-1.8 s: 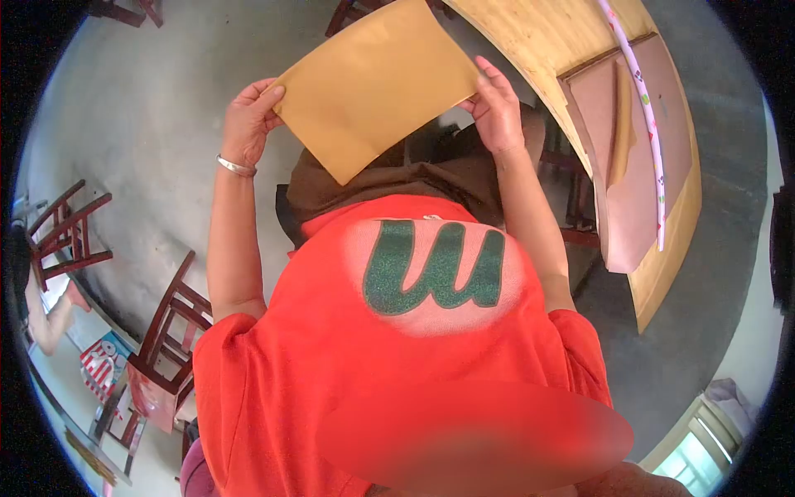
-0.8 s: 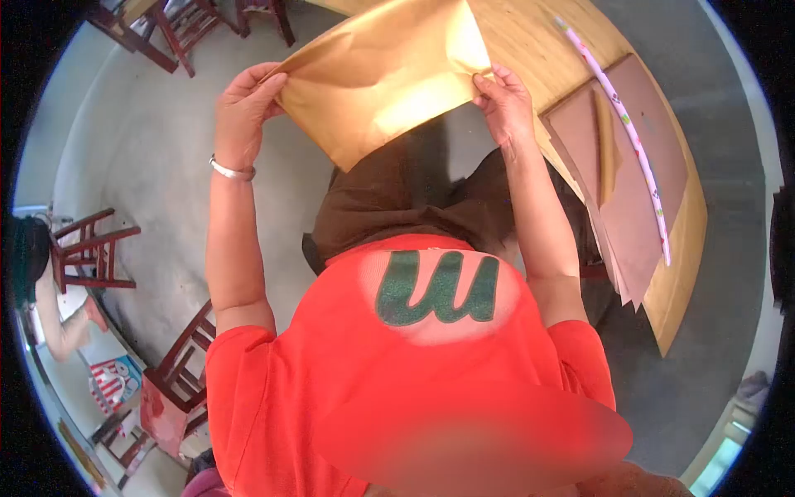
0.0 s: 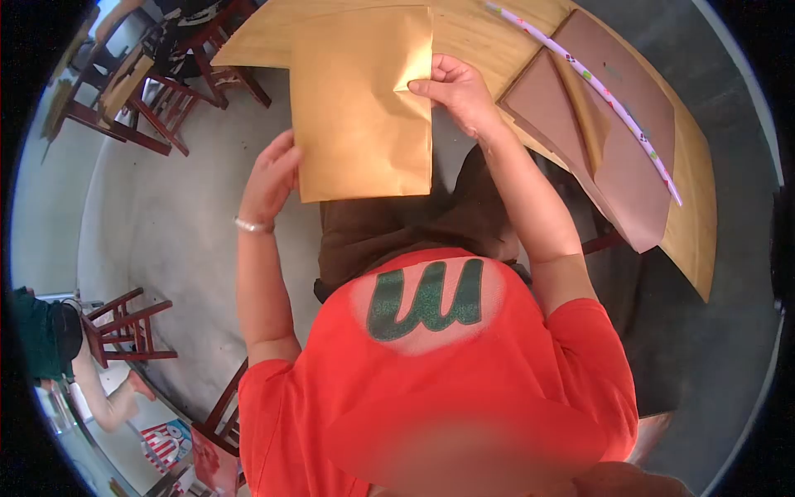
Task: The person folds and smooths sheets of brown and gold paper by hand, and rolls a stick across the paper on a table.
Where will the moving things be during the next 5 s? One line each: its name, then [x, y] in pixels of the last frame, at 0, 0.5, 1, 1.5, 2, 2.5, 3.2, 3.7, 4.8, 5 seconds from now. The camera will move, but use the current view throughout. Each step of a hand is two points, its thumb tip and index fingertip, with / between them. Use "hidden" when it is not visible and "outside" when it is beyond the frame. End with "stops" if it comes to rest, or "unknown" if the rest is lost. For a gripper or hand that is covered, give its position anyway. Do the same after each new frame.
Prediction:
small folded gold paper: [363, 104] [375, 86] outside outside outside outside stops
large brown and gold paper sheets: [602, 124] [602, 124] [602, 124] [602, 124] [602, 124] [602, 124] [602, 124] [602, 124] [622, 108] [624, 107]
left hand: [299, 148]/[307, 129] [321, 106]/[330, 99] outside outside outside outside outside outside [572, 88]/[579, 84] [564, 77]/[570, 79]
right hand: [414, 82]/[411, 65] [419, 85]/[419, 75] outside outside outside outside outside outside [594, 142]/[598, 158] [589, 134]/[590, 141]

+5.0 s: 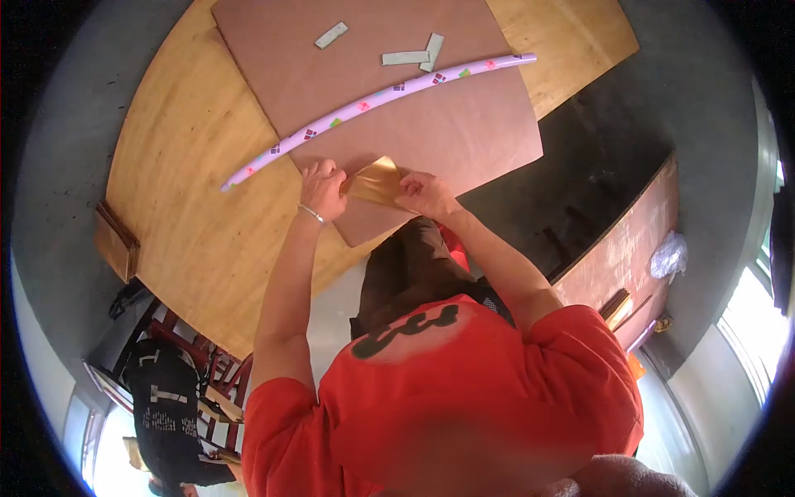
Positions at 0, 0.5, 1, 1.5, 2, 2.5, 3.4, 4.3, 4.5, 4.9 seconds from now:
large brown and gold paper sheets: [385, 81] [371, 84] [387, 88] [380, 108] [371, 108] [376, 96] [376, 80] [388, 67] [385, 67] [386, 79]
flat silver metal bar: [404, 57] [404, 57] [404, 57] [389, 52] [336, 114] [337, 167] stops
flat silver metal bar: [431, 51] [431, 51] [431, 51] [431, 51] [431, 51] [419, 57] [468, 46] [505, 67] [486, 28] [466, 41]
left hand: [340, 191]/[341, 179] [330, 231]/[329, 223] [338, 222]/[336, 216] [344, 214]/[326, 193] [324, 229]/[328, 225] [331, 237]/[335, 231] [345, 232]/[347, 224] [347, 226]/[350, 218] stops
right hand: [402, 198]/[407, 185] [413, 64]/[411, 52] [422, 100]/[413, 82] [407, 66]/[407, 51] [360, 142]/[361, 126] [418, 51]/[419, 41] [462, 53]/[457, 45] [498, 75]/[498, 63] [482, 41]/[485, 26] [466, 65]/[467, 46]

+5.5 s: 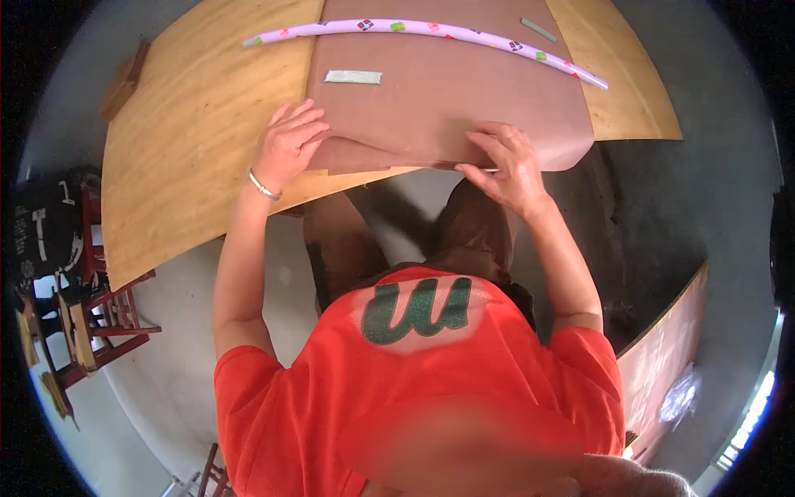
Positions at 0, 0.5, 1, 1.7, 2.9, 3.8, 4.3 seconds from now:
large brown and gold paper sheets: [447, 60] [437, 46] [433, 42] [438, 66] [435, 58] [409, 58] [404, 73]
flat silver metal bar: [353, 77] [353, 77] [347, 74] [353, 59] stops
left hand: [318, 135]/[321, 126] [321, 138]/[325, 129] [320, 138]/[322, 130] [321, 139]/[322, 131] [318, 122]/[319, 116] [314, 104]/[301, 118] [314, 142]/[319, 136]
right hand: [467, 166]/[475, 135] [448, 68]/[452, 47] [358, 76]/[363, 64] [426, 159]/[430, 131] [489, 167]/[484, 148] [364, 147]/[362, 137] [334, 189]/[322, 177]

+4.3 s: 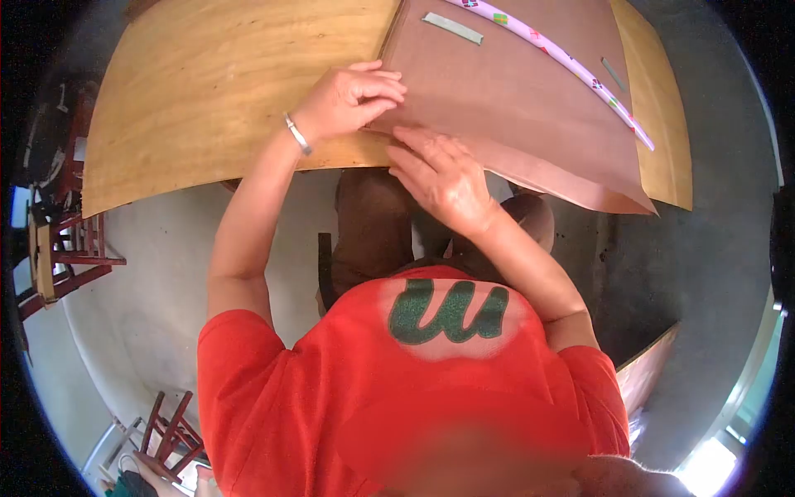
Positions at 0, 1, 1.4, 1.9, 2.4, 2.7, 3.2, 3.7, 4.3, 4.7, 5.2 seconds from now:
large brown and gold paper sheets: [522, 75] [498, 74] [501, 77] [511, 79] [518, 84] [507, 89] [502, 84] [502, 85] [512, 85] [523, 87] [537, 99]
left hand: [391, 103]/[400, 99] [384, 99]/[391, 95] [372, 96]/[384, 89] [383, 94]/[393, 88] [385, 91]/[392, 86] [388, 85]/[391, 79] [389, 81]/[391, 76] [387, 83]/[393, 78] [385, 91]/[391, 83] [388, 89]/[393, 84] [395, 84]/[400, 80]
right hand: [407, 166]/[402, 149] [408, 132]/[408, 123] [413, 119]/[419, 116] [417, 105]/[420, 95] [413, 92]/[424, 84] [407, 128]/[408, 114] [407, 131]/[406, 122] [413, 113]/[414, 106] [420, 95]/[424, 86] [421, 88]/[435, 78] [427, 102]/[438, 100]

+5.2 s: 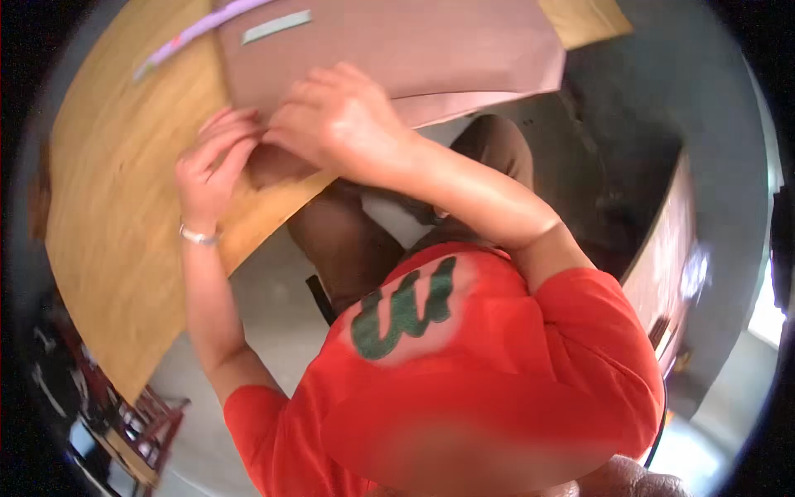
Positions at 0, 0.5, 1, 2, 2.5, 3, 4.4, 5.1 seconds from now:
large brown and gold paper sheets: [391, 37] [397, 14] outside outside outside outside outside [575, 3]
purple patterned stick: [255, 4] [255, 4] [255, 4] [255, 4] [255, 4] [255, 4] [472, 0] [450, 5]
left hand: [250, 139]/[252, 132] [234, 139]/[247, 126] [216, 132]/[229, 116] [182, 112]/[190, 106] [180, 130]/[183, 126] [180, 139]/[183, 140] [182, 243]/[187, 226] [189, 292]/[187, 274]
right hand: [285, 136]/[290, 127] [459, 87]/[461, 79] [571, 68]/[575, 60] [599, 33]/[593, 30] [604, 41]/[598, 36] [605, 42]/[600, 36] [663, 91]/[658, 85] [686, 107]/[682, 102]

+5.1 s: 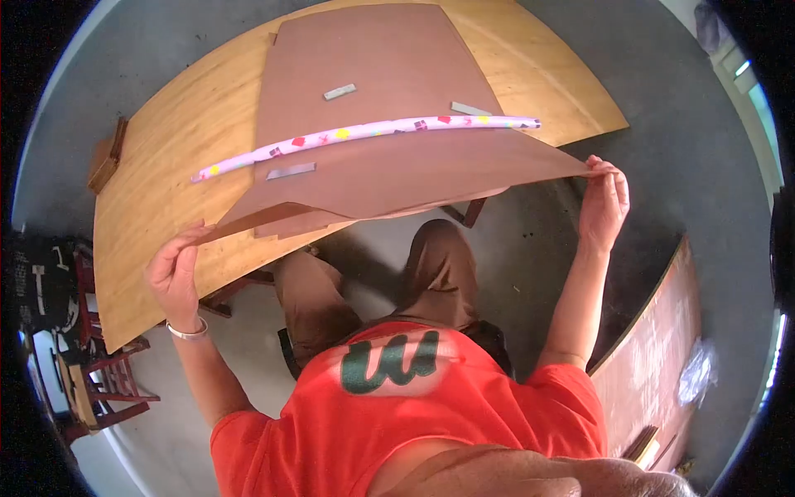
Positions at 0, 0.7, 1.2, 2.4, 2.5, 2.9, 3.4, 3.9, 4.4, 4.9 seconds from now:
large brown and gold paper sheets: [379, 118] [340, 84] [348, 82] [334, 78] [334, 79] [335, 79] [335, 76] [339, 73] [354, 57] [365, 62]
purple patterned stick: [370, 129] [216, 148] [230, 156] stops
left hand: [191, 245]/[194, 238] [207, 77]/[211, 81] [252, 64]/[254, 70] [262, 68]/[260, 74] [262, 69]/[261, 75] [265, 69]/[262, 72] [265, 69]/[262, 72] [263, 65]/[258, 69] [258, 67]/[257, 68] [258, 72]/[258, 73]
right hand: [609, 175]/[602, 171] [534, 32]/[525, 31] [468, 40]/[467, 43] [442, 36]/[445, 40] [441, 35]/[444, 40] [443, 38]/[448, 43] [441, 35]/[445, 41] [444, 39]/[448, 42] [444, 32]/[446, 33] [445, 33]/[448, 35]

